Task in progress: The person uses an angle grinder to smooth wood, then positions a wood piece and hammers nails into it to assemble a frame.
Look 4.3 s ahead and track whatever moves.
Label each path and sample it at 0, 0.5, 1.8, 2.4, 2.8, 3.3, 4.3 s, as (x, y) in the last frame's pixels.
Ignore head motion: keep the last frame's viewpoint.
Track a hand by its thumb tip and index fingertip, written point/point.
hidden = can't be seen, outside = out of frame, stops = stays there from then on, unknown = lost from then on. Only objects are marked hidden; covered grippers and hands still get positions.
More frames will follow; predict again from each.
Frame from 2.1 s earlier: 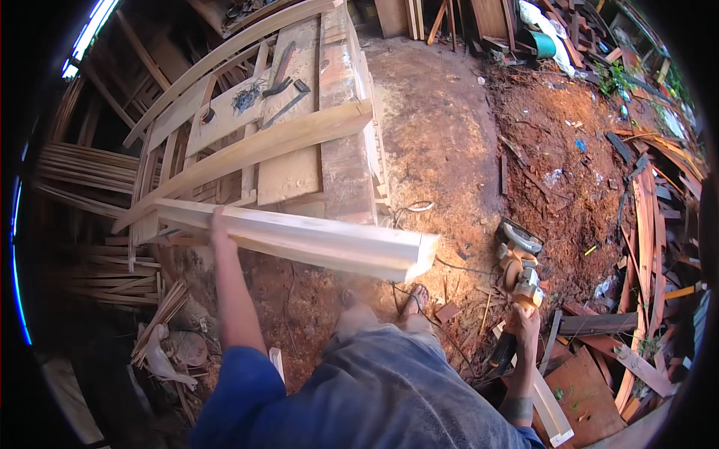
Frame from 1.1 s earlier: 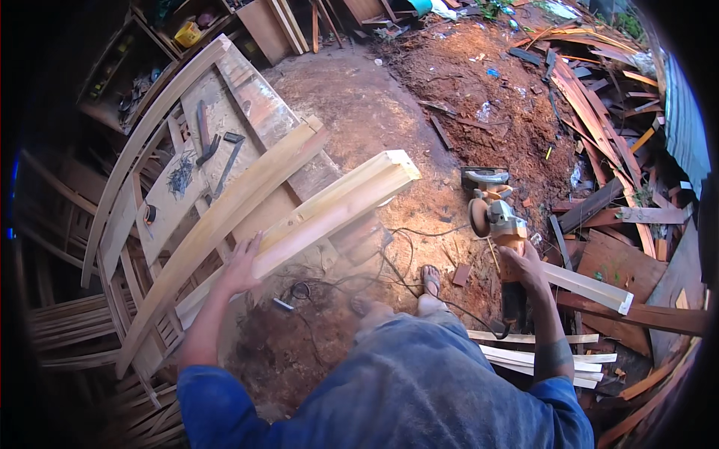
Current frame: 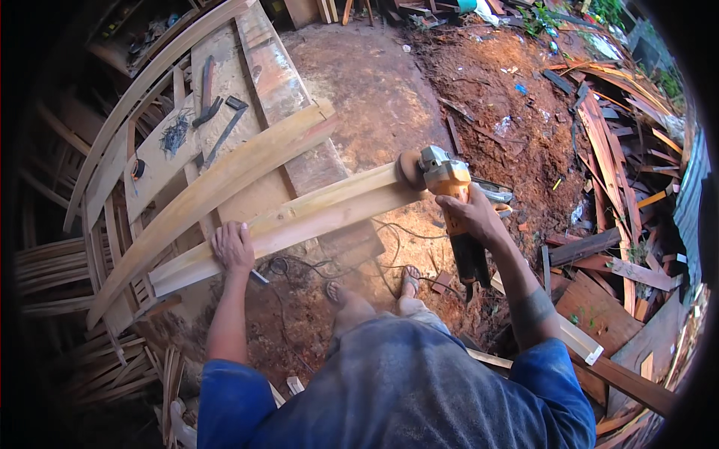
thick pale wooden beam: (286, 223) (285, 221) (255, 235) (255, 235) (255, 235) (255, 235) (276, 242)
orange angle grinder: (452, 189) (462, 213) (201, 300) (242, 337) (244, 243) (216, 199) hidden
left hand: (242, 224)/(238, 228) (242, 224)/(237, 226) (252, 371)/(211, 362) (244, 339)/(245, 341) (241, 248)/(237, 247) (238, 241)/(236, 242) (221, 260)/(220, 271)
right hand: (442, 197)/(448, 190) (455, 229)/(462, 218) (189, 336)/(189, 321) (268, 337)/(274, 329) (322, 333)/(330, 329) (384, 358)/(391, 354) (365, 194)/(379, 185)

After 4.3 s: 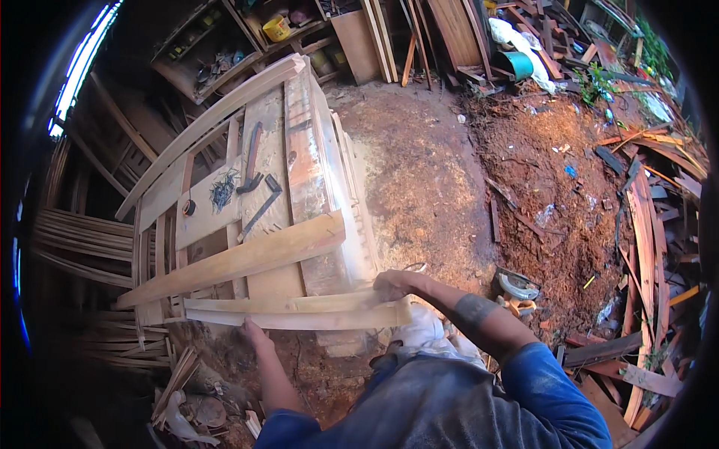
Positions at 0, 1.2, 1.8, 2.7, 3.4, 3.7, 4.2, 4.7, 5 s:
thick pale wooden beam: (294, 312) (258, 131) (258, 135) (270, 154) stops
claw hammer with wooden handle: (253, 157) hidden hidden hidden (231, 140) (264, 73) (295, 67) (311, 60) (314, 58)
long pale wooden plank: (191, 132) (191, 132) (217, 106) (210, 131) stops
left hand: (246, 313)/(245, 319) (230, 172)/(234, 167) (249, 147)/(248, 151) (284, 120)/(285, 124) (221, 207)/(218, 207) (229, 204)/(222, 205) (215, 207)/(216, 206) (211, 206)/(213, 205) (219, 202)/(220, 199)
right hand: (361, 308)/(383, 294) (304, 59)/(300, 42) (298, 69)/(296, 66) (241, 141)/(242, 141) (237, 138)/(231, 140) (266, 72)/(268, 70) (296, 66)/(300, 63) (307, 60)/(315, 60) (307, 60)/(316, 63)

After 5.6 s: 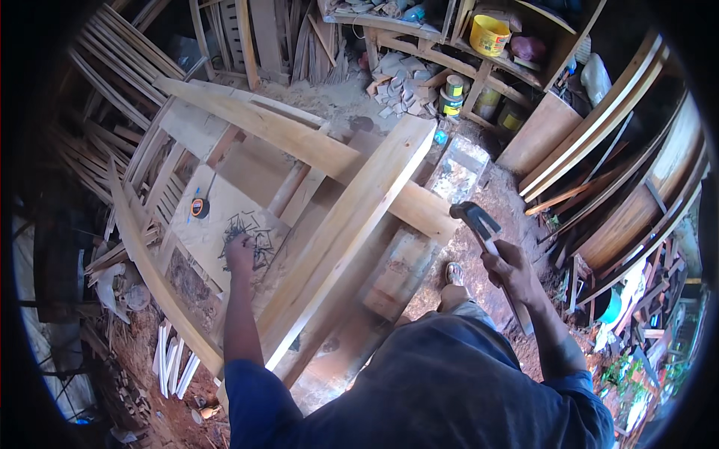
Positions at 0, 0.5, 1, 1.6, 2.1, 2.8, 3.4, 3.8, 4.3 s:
thick pale wooden beam: (335, 241) (335, 241) (335, 241) (301, 310) (302, 303) (296, 298) (305, 308) (299, 297) (300, 298)
claw hammer with wooden handle: (497, 256) (467, 139) (437, 163) (429, 85) (379, 89) (382, 102) (336, 69) (375, 107) (397, 127)
handful of nails: (247, 241) (320, 247) (455, 253) (367, 193) (371, 191) (366, 181) hidden hidden hidden
left hand: (252, 238)/(248, 238) (405, 254)/(406, 256) (463, 233)/(462, 234) (369, 186)/(365, 188) (374, 185)/(367, 185) (371, 178)/(368, 177) (340, 205)/(344, 220) (337, 202)/(337, 211) (335, 200)/(338, 214)
right hand: (487, 256)/(487, 261) (454, 139)/(460, 144) (440, 169)/(445, 169) (438, 89)/(430, 95) (403, 90)/(397, 89) (397, 96)/(389, 95) (362, 63)/(364, 70) (392, 100)/(381, 97) (409, 125)/(402, 117)

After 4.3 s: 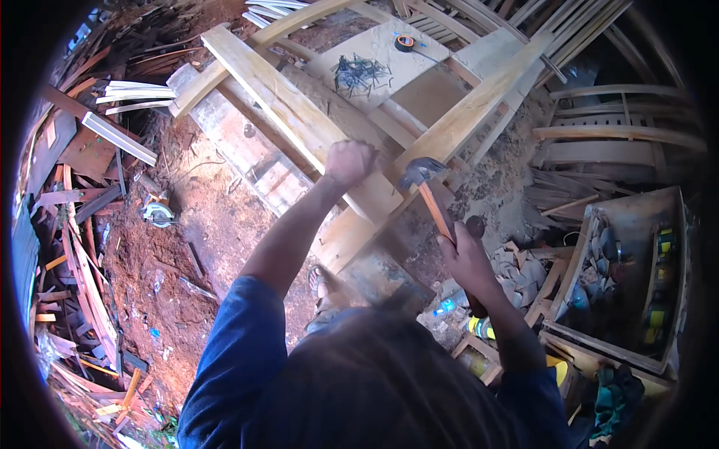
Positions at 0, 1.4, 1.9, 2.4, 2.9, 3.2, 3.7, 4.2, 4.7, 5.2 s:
thick pale wooden beam: (294, 110) (293, 115) (293, 115) (293, 115) (293, 115) (289, 118) (287, 121) (293, 117) (281, 102) (280, 104)
claw hammer with wooden handle: (440, 222) (448, 222) (445, 211) (429, 201) (452, 211) (597, 153) (644, 172) (470, 216) (422, 279) (270, 227)
left hand: (378, 153)/(366, 156) (368, 202)/(370, 199) (365, 205)/(371, 200) (362, 213)/(368, 207) (357, 186)/(365, 182) (361, 151)/(356, 153) (361, 149)/(353, 154) (360, 154)/(364, 153) (348, 135)/(348, 136) (201, 43)/(196, 49)
right hand: (440, 235)/(452, 231) (438, 240)/(442, 256) (447, 237)/(457, 238) (432, 237)/(448, 228) (453, 239)/(465, 235) (569, 204)/(548, 207) (551, 204)/(533, 198) (439, 248)/(448, 246) (414, 299)/(415, 303) (253, 239)/(254, 245)

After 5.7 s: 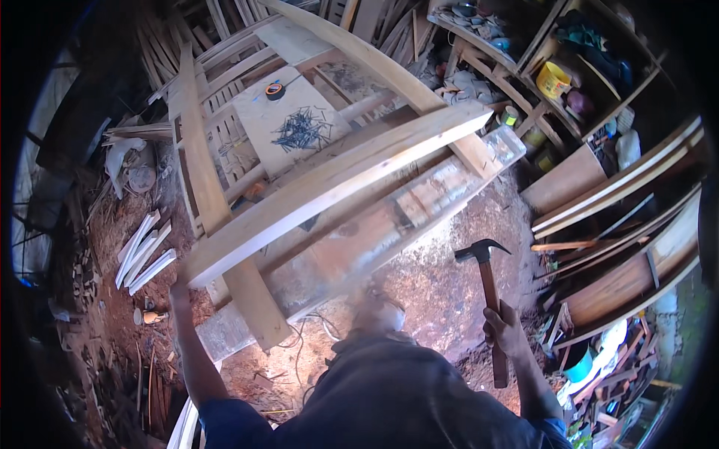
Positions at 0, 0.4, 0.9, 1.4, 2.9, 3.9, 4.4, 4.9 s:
thick pale wooden beam: (337, 180) (362, 173) (354, 181) (322, 207) (259, 231) (259, 231) (282, 218) (290, 214)
claw hammer with wooden handle: (492, 303) (475, 383) (382, 394) (311, 404) (239, 328) (248, 321) (215, 328) (208, 325)
long pale wooden plank: (200, 163) (200, 163) (200, 163) (202, 172) (187, 189) stops
left hand: (179, 272)/(189, 282) (206, 265)/(209, 270) (253, 266)/(238, 222) (217, 246)/(217, 234) (229, 268)/(232, 263) (229, 277)/(233, 274) (277, 255)/(277, 225) (274, 254)/(280, 217)
right hand: (485, 311)/(487, 316) (467, 392)/(468, 396) (374, 397)/(377, 401) (303, 406)/(307, 410) (236, 348)/(251, 353) (248, 338)/(258, 339) (205, 354)/(225, 358) (195, 347)/(222, 343)

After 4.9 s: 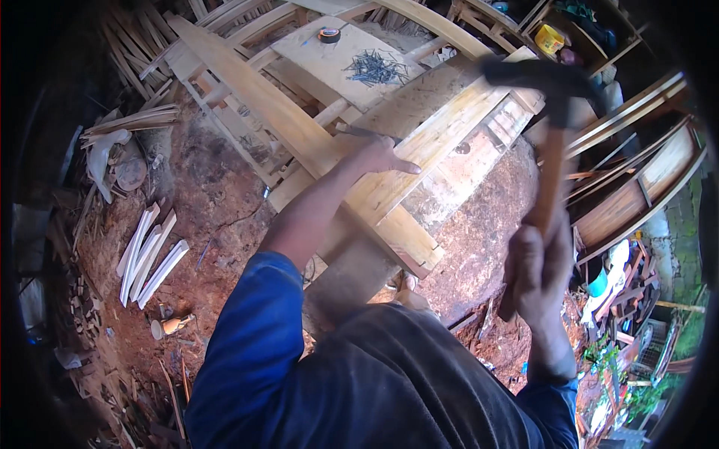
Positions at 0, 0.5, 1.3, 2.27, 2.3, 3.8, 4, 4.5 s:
claw hammer with wooden handle: (548, 185) (440, 231) (440, 224) (437, 189) (433, 179) (459, 189) (498, 114) (521, 207)
left hand: (419, 174)/(393, 147) (390, 148)/(370, 150) (351, 188)/(348, 185) (362, 183)/(361, 181) (362, 183)/(360, 181) (352, 198)/(351, 197) (352, 195)/(351, 197) (335, 199)/(334, 204)
right hand: (527, 225)/(520, 223) (442, 245)/(452, 243) (441, 237)/(449, 242) (432, 195)/(444, 197) (438, 190)/(449, 193) (461, 213)/(472, 214) (489, 137)/(486, 147) (521, 219)/(524, 221)

